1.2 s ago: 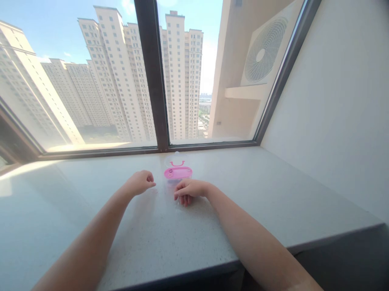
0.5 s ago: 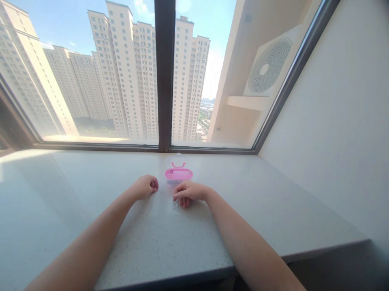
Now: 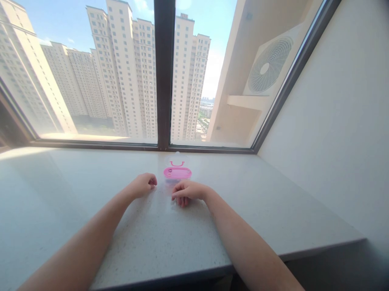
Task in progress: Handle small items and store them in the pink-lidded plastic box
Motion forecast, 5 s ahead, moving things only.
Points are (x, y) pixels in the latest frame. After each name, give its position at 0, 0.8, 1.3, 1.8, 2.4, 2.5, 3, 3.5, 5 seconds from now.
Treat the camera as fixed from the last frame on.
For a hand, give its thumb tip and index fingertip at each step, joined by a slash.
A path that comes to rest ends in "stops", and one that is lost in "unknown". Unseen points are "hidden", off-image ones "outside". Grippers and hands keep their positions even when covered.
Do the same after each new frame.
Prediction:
left hand: (153, 186)/(155, 186) (170, 198)/(169, 196) (168, 198)/(167, 198) stops

